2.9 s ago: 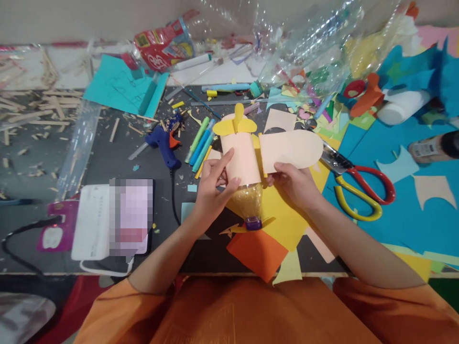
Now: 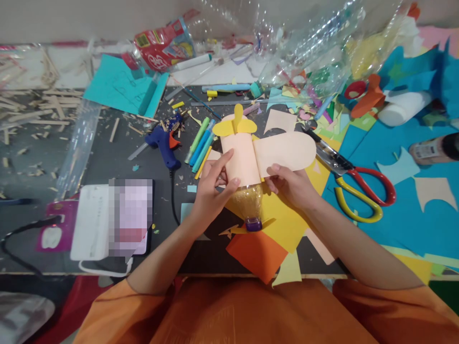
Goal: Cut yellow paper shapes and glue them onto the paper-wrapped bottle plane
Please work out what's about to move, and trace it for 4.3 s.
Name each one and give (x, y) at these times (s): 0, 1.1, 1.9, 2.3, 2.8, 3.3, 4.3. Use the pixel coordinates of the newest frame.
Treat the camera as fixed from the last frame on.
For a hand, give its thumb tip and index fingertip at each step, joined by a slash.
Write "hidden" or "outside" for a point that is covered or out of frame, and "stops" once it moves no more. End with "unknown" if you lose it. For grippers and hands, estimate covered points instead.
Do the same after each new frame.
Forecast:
left hand: (238, 178)/(233, 153) (240, 179)/(234, 153) (240, 180)/(236, 153) (240, 180)/(236, 153) (241, 180)/(236, 154) (241, 181)/(237, 154) (247, 185)/(244, 157)
right hand: (268, 165)/(270, 179) (260, 161)/(272, 178) (261, 167)/(270, 178) (260, 170)/(267, 184) (258, 169)/(271, 187) (258, 171)/(269, 189) (262, 164)/(275, 184)

